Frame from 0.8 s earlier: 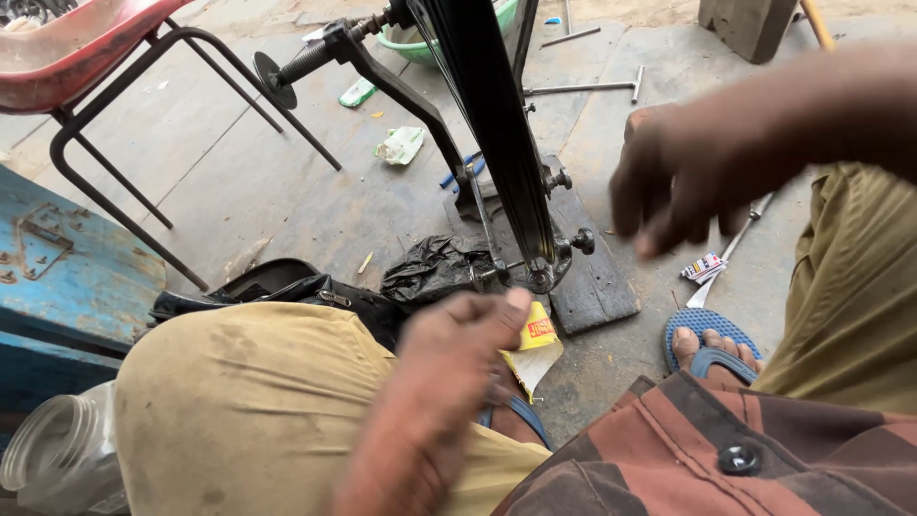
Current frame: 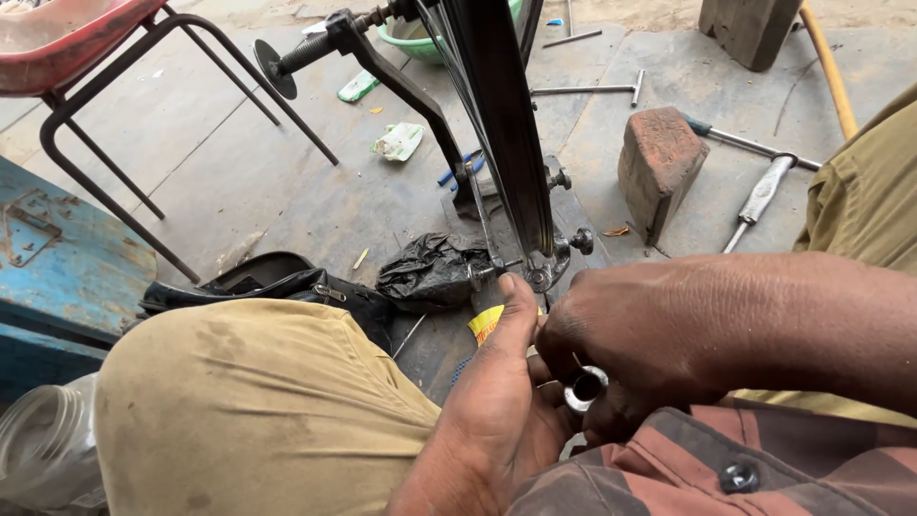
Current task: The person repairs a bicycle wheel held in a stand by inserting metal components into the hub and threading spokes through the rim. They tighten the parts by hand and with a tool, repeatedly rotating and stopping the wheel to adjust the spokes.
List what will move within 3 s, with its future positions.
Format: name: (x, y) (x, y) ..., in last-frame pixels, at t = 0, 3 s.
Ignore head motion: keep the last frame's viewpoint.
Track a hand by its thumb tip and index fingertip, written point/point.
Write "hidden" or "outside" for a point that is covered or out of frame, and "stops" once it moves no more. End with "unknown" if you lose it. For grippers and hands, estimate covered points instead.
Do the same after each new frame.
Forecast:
left hand: (507, 281)/(584, 317) (579, 273)/(553, 239)

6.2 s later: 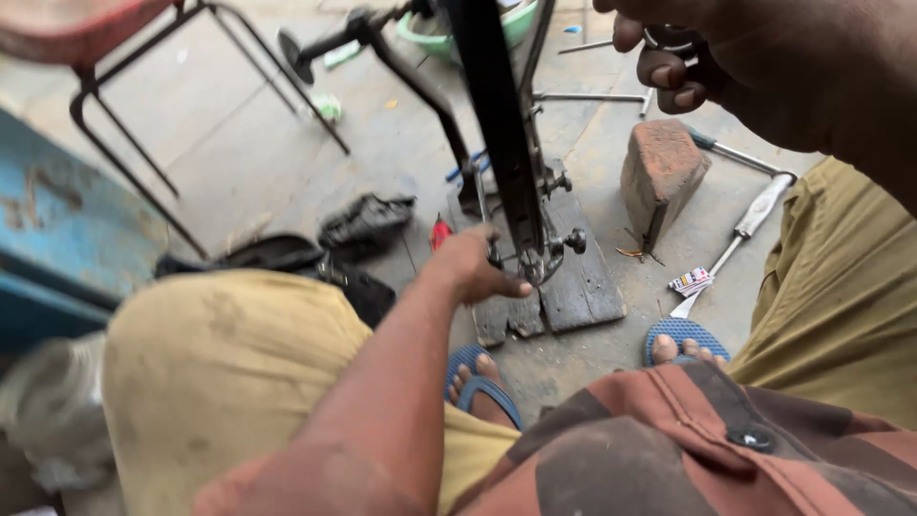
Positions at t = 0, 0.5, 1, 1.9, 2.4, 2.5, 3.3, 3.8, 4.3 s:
black spoked bicycle wheel: (502, 115) (498, 150) (503, 133) stops
round silver spoke wrench: (671, 39) hidden hidden (601, 236) (600, 236) (600, 236) (602, 237) (599, 231) (596, 226)
left hand: (527, 293)/(491, 237) (515, 291)/(508, 252) stops
right hand: (619, 9)/(632, 22) (512, 52)/(550, 81) (575, 303)/(600, 288) (560, 293)/(589, 264) (567, 295)/(587, 265) (567, 295)/(587, 266) (569, 297)/(587, 262) (571, 294)/(580, 255) (568, 289)/(572, 248)

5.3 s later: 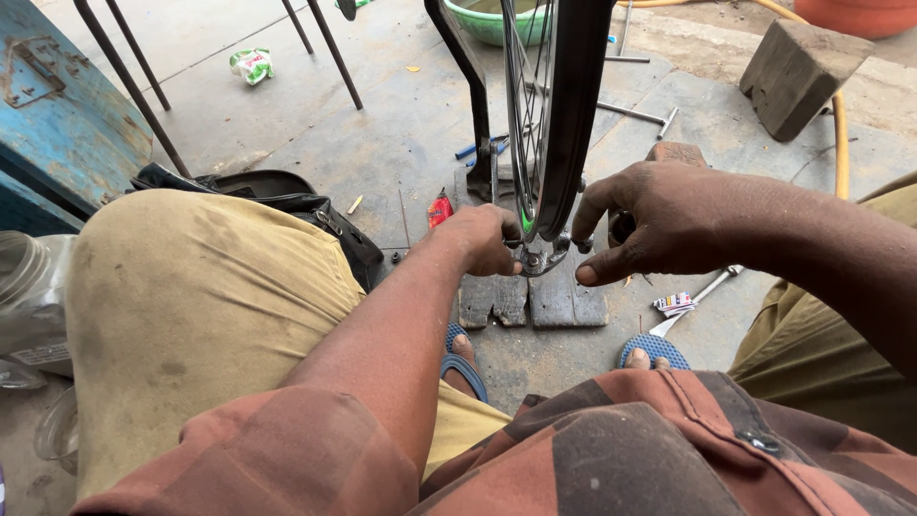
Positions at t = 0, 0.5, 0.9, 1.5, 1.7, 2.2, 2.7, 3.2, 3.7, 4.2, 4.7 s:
black spoked bicycle wheel: (556, 103) (558, 107) (559, 112) (562, 112) (561, 110) (562, 110) (555, 112) (557, 111) (558, 109) (561, 111) (584, 110)
round silver spoke wrench: (622, 226) (631, 187) (627, 208) (622, 237) (619, 226) (615, 227) (614, 224) (635, 188) (700, 121) (602, 179) hidden
left hand: (516, 274)/(516, 241) (514, 278)/(513, 230) (480, 238)/(491, 216) (480, 232)/(475, 225) (479, 233)/(474, 222) (478, 232)/(476, 226) (476, 231)/(475, 225) (480, 231)/(476, 223) (468, 145)/(464, 164) (536, 94)/(545, 123) (546, 89)/(548, 134)
right hand: (583, 282)/(590, 243) (585, 246)/(594, 166) (569, 223)/(563, 196) (578, 286)/(591, 252) (576, 276)/(583, 228) (571, 281)/(570, 220) (571, 279)/(570, 217) (594, 233)/(601, 170) (661, 66)/(655, 93) (561, 131)/(559, 171) (547, 122)/(552, 168)

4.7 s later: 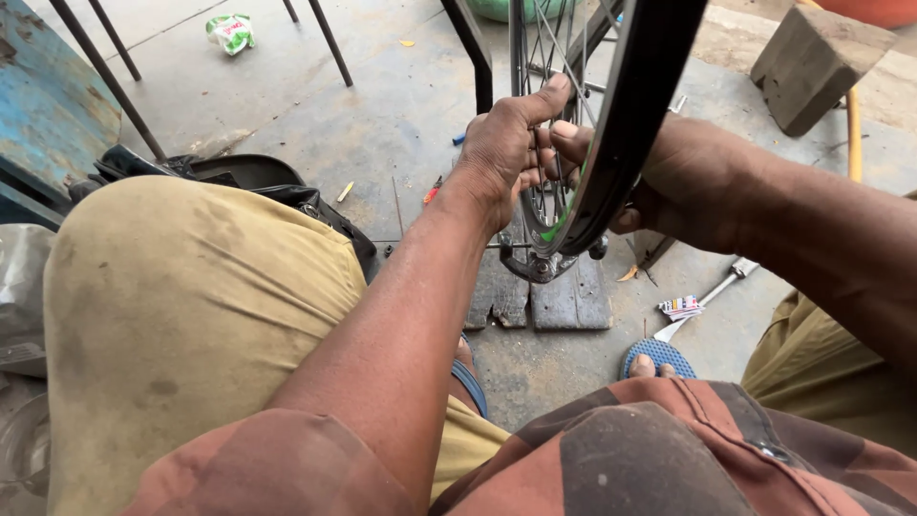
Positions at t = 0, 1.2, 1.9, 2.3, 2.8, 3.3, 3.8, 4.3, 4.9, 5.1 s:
black spoked bicycle wheel: (602, 107) (606, 111) (609, 108) (599, 103) (539, 90) (552, 78) (603, 64) (574, 75) (566, 83) (564, 80)
left hand: (560, 81)/(557, 130) (542, 104)/(546, 141) (542, 67)/(547, 131) (565, 81)/(559, 130) (551, 89)/(553, 119) outside/(541, 90) outside (535, 224)/(529, 166) (585, 263)/(564, 232) (584, 264)/(566, 239)
right hand: (565, 120)/(568, 170) (560, 140)/(567, 193) (535, 175)/(551, 200) (567, 184)/(595, 194) (666, 92)/(670, 99) (721, 51)/(712, 71) (716, 57)/(715, 76) (713, 55)/(712, 68) (704, 62)/(703, 76) (703, 62)/(703, 74)

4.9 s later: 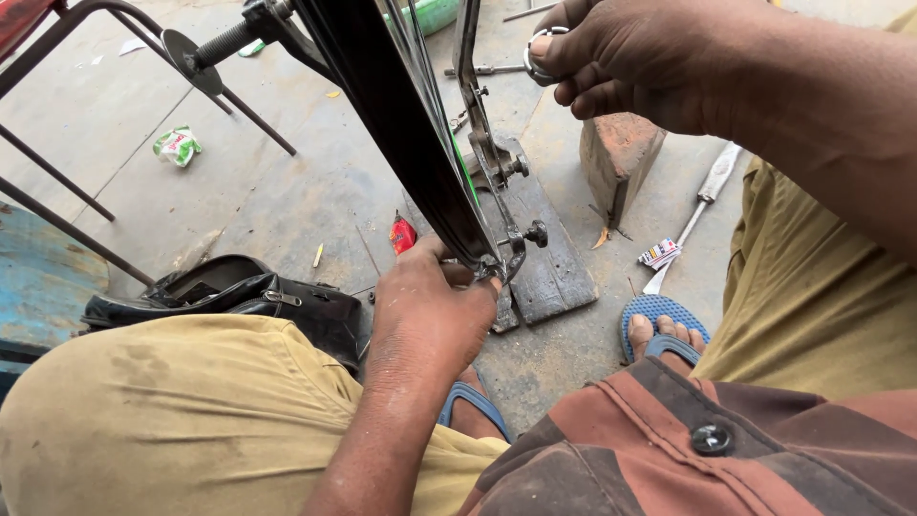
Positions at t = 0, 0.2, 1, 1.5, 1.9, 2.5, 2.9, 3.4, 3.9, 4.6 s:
round silver spoke wrench: (547, 56) (544, 59) (545, 63) (545, 62) (546, 64) (544, 67) (542, 67) (543, 66) (538, 75) (485, 195)
left hand: (497, 282)/(472, 255) (495, 284)/(475, 262) (498, 283)/(473, 259) (500, 284)/(475, 256) (501, 280)/(473, 258) (493, 275)/(482, 256) (486, 274)/(478, 263) (481, 269)/(476, 266) (466, 238)/(458, 226) (470, 252)/(461, 234)
right hand: (526, 51)/(535, 62) (525, 52)/(535, 60) (526, 59)/(536, 61) (525, 55)/(536, 64) (527, 61)/(536, 62) (526, 63)/(531, 66) (528, 64)/(534, 60) (525, 66)/(532, 63) (526, 76)/(522, 75) (488, 177)/(478, 176)

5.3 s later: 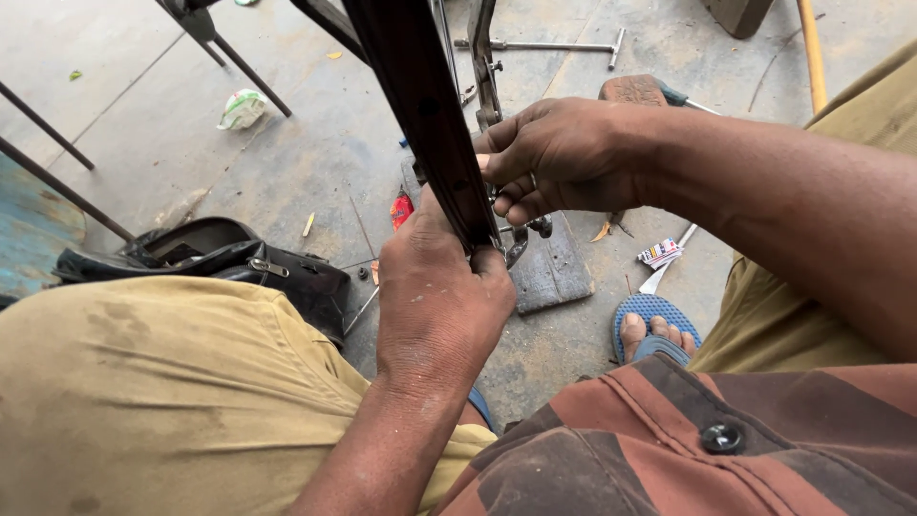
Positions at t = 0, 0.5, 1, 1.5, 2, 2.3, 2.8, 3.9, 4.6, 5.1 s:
black spoked bicycle wheel: (433, 122) (444, 99) (436, 101) (434, 101) (441, 109) (436, 105) (435, 97) (435, 68) (433, 53) (421, 59)
round silver spoke wrench: (490, 186) (490, 170) (490, 149) hidden hidden hidden hidden (541, 54) stops
left hand: (483, 238)/(478, 171) (481, 217)/(472, 183) (483, 219)/(467, 191) (476, 219)/(453, 188) (474, 216)/(459, 187) (475, 222)/(463, 182) (481, 232)/(470, 199) outside outside (478, 219)/(476, 185)
right hand: (479, 164)/(464, 180) (486, 128)/(465, 155) (480, 116)/(458, 147) (480, 140)/(446, 149) (490, 122)/(437, 148) (485, 133)/(418, 157) (477, 159)/(452, 177) (557, 29)/(553, 48) (557, 17)/(556, 41) (558, 21)/(557, 46)

